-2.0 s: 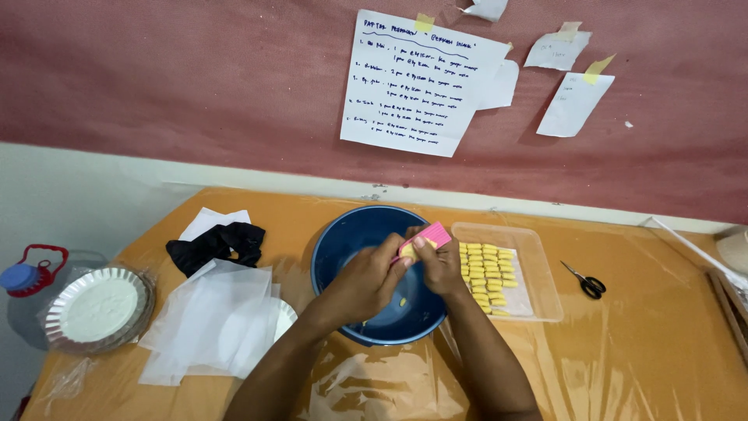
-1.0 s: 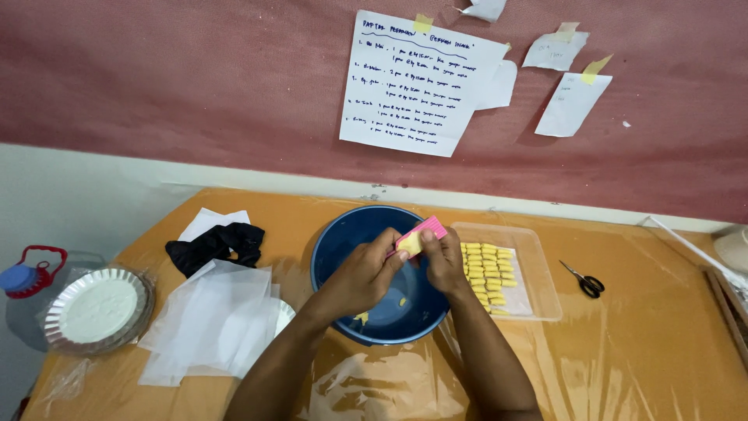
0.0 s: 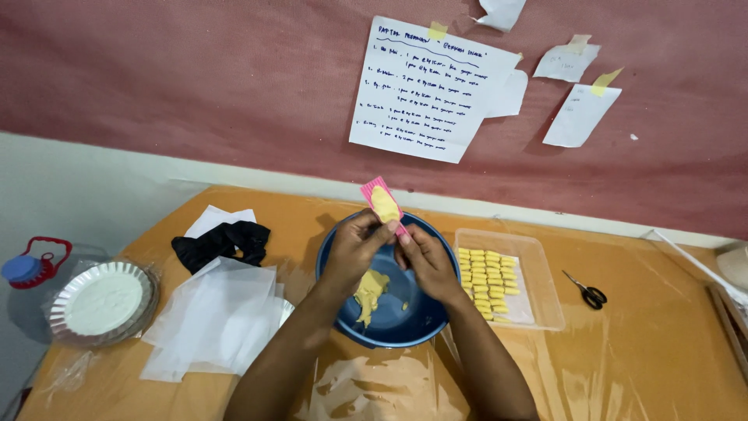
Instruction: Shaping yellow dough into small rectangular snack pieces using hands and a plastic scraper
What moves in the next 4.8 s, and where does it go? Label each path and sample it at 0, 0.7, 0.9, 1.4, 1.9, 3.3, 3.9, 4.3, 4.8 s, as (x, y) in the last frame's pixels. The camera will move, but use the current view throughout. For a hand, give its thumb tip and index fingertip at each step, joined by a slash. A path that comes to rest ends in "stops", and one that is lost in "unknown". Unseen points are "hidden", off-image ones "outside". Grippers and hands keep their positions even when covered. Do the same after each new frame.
left hand: (398, 223)/(395, 236) (393, 228)/(389, 222) (395, 226)/(391, 218) (395, 230)/(384, 201) (393, 235)/(382, 205) (392, 219)/(391, 217) (395, 218)/(391, 213) (400, 223)/(392, 199) (396, 226)/(381, 200)

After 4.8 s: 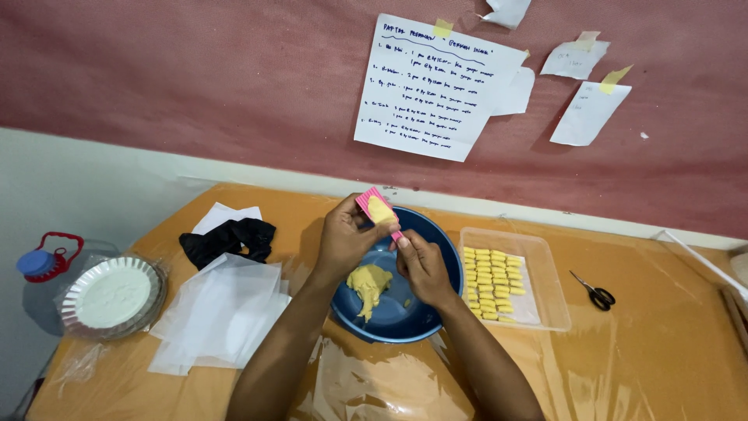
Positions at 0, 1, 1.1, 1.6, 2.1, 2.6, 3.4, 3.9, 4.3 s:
left hand: (398, 228)/(383, 202) (397, 221)/(378, 201) (395, 220)/(376, 203) (386, 212)/(371, 213) (391, 212)/(375, 205) (390, 212)/(373, 195) (399, 220)/(385, 201) (394, 217)/(386, 203) (395, 219)/(371, 191)
right hand: (403, 239)/(389, 253) (400, 240)/(385, 252) (400, 241)/(386, 252) (399, 243)/(384, 254) (400, 241)/(385, 251) (397, 242)/(390, 247) (404, 241)/(389, 251) (400, 241)/(386, 251) (400, 241)/(397, 237)

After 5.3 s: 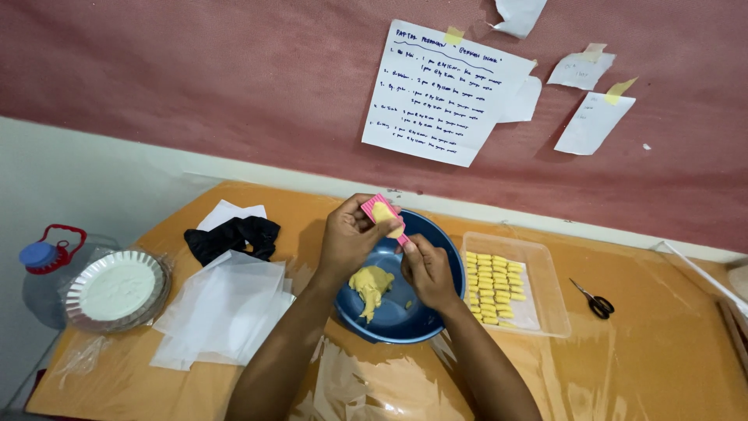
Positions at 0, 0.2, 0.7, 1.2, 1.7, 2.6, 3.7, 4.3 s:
pink ridged plastic scraper: (383, 216) (381, 218) (383, 216) (378, 220) (380, 220) (400, 244) (401, 256) (398, 260)
small piece of yellow dough: (385, 216) (384, 220) (384, 217) (381, 224) (381, 224) (400, 247) (401, 260) (397, 263)
left hand: (403, 224)/(387, 203) (400, 215)/(388, 205) (401, 226)/(388, 200) (391, 213)/(382, 204) (384, 211)/(375, 202) (387, 256)/(392, 255) (386, 281)/(400, 249) (386, 280)/(403, 248)
right hand: (410, 244)/(394, 255) (408, 243)/(394, 255) (409, 243)/(394, 254) (406, 245)/(392, 256) (407, 243)/(393, 253) (419, 252)/(422, 240) (407, 261)/(416, 272) (414, 246)/(415, 268)

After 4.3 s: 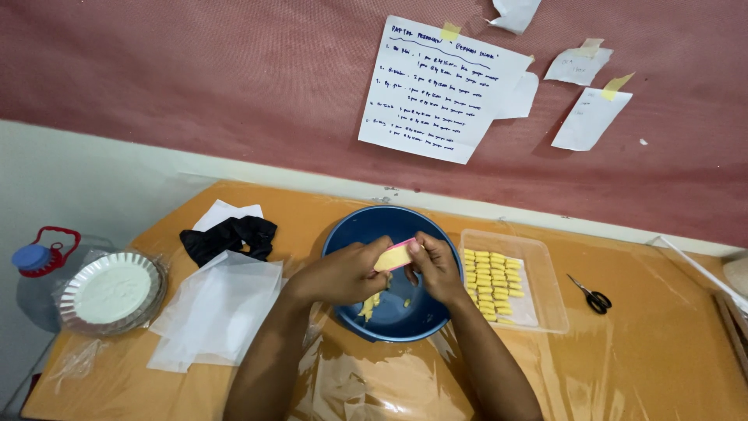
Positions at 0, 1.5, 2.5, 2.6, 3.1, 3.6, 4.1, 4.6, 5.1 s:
pink ridged plastic scraper: (395, 255) (397, 227) (412, 251) (412, 252) (413, 250) (412, 255) (414, 262) stops
small piece of yellow dough: (394, 258) (397, 228) (409, 256) (410, 257) (411, 255) (411, 259) (410, 266) (412, 268) (417, 261)
left hand: (383, 275)/(400, 243) (382, 254)/(394, 236) (392, 271)/(402, 261) (393, 271)/(402, 263) (393, 276)/(404, 263) (395, 276)/(405, 265) (395, 282)/(406, 271) (396, 286)/(408, 270) (396, 284)/(403, 263)
right hand: (411, 241)/(412, 264) (451, 214)/(450, 217) (420, 239)/(417, 259) (419, 240)/(417, 261) (427, 240)/(418, 260) (428, 239)/(416, 261) (423, 246)/(430, 273) (415, 253)/(432, 279) (416, 248)/(422, 280)

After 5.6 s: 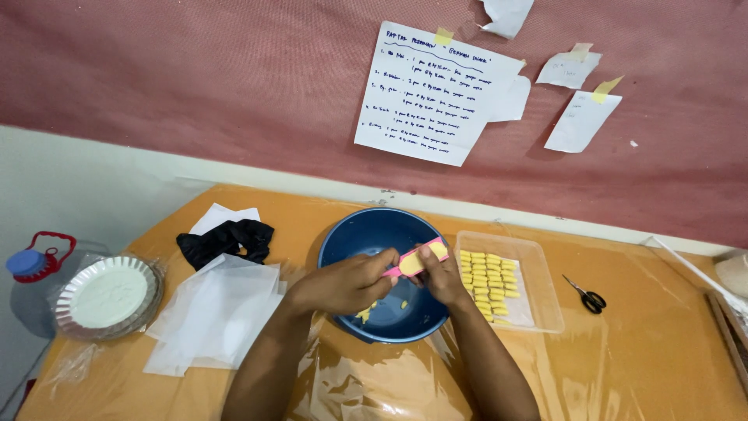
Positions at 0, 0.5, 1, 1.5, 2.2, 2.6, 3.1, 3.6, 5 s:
pink ridged plastic scraper: (422, 256) (424, 256) (425, 256) (426, 255) (424, 255) (423, 246) (421, 250) (418, 246) (420, 227)
small piece of yellow dough: (422, 258) (425, 258) (427, 257) (427, 256) (426, 256) (424, 247) (420, 254) (418, 249) (422, 228)
left hand: (387, 277)/(403, 265) (391, 275)/(400, 272) (393, 275)/(406, 272) (392, 272)/(401, 268) (388, 273)/(400, 265) (390, 269)/(396, 262) (390, 271)/(406, 262) (388, 268)/(405, 257) (389, 251)/(401, 238)
right hand: (424, 246)/(418, 271) (420, 246)/(415, 273) (420, 247)/(414, 272) (420, 250)/(416, 274) (407, 261)/(406, 279) (451, 244)/(428, 248) (434, 238)/(429, 258) (436, 233)/(424, 246) (393, 240)/(436, 194)

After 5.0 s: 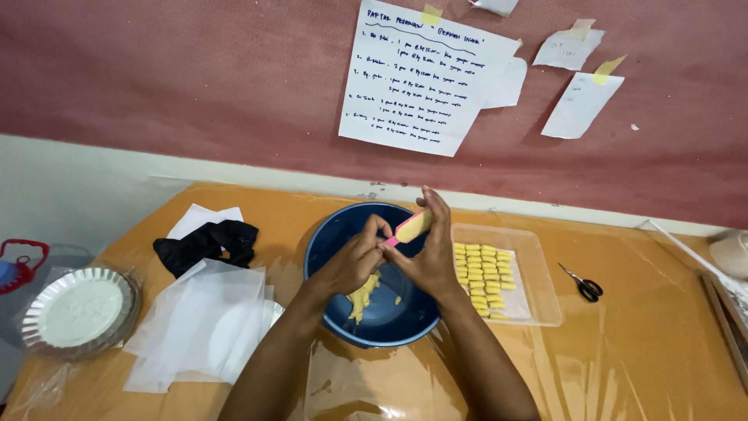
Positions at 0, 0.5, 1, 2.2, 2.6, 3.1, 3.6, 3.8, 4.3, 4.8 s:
pink ridged plastic scraper: (410, 227) (403, 222) (400, 229) (399, 230) (393, 228) (389, 229) (393, 236) (388, 233) stops
small piece of yellow dough: (413, 228) (405, 224) (403, 233) (402, 233) (400, 229) (398, 231) (404, 237) (403, 231) stops
left hand: (378, 252)/(390, 239) (377, 231)/(382, 242) (393, 244)/(377, 245) (390, 246)/(367, 241) (386, 242)/(365, 237) (381, 236)/(360, 243) (387, 243)/(364, 251) (380, 238)/(359, 247) (375, 237)/(355, 245) (372, 233)/(352, 246)
right hand: (382, 242)/(426, 191) (386, 236)/(420, 195) (387, 244)/(419, 193) (385, 241)/(429, 185) (397, 236)/(433, 184) (392, 240)/(417, 190) (388, 245)/(427, 185) (395, 241)/(432, 185) (404, 236)/(410, 231) (410, 228)/(405, 222)

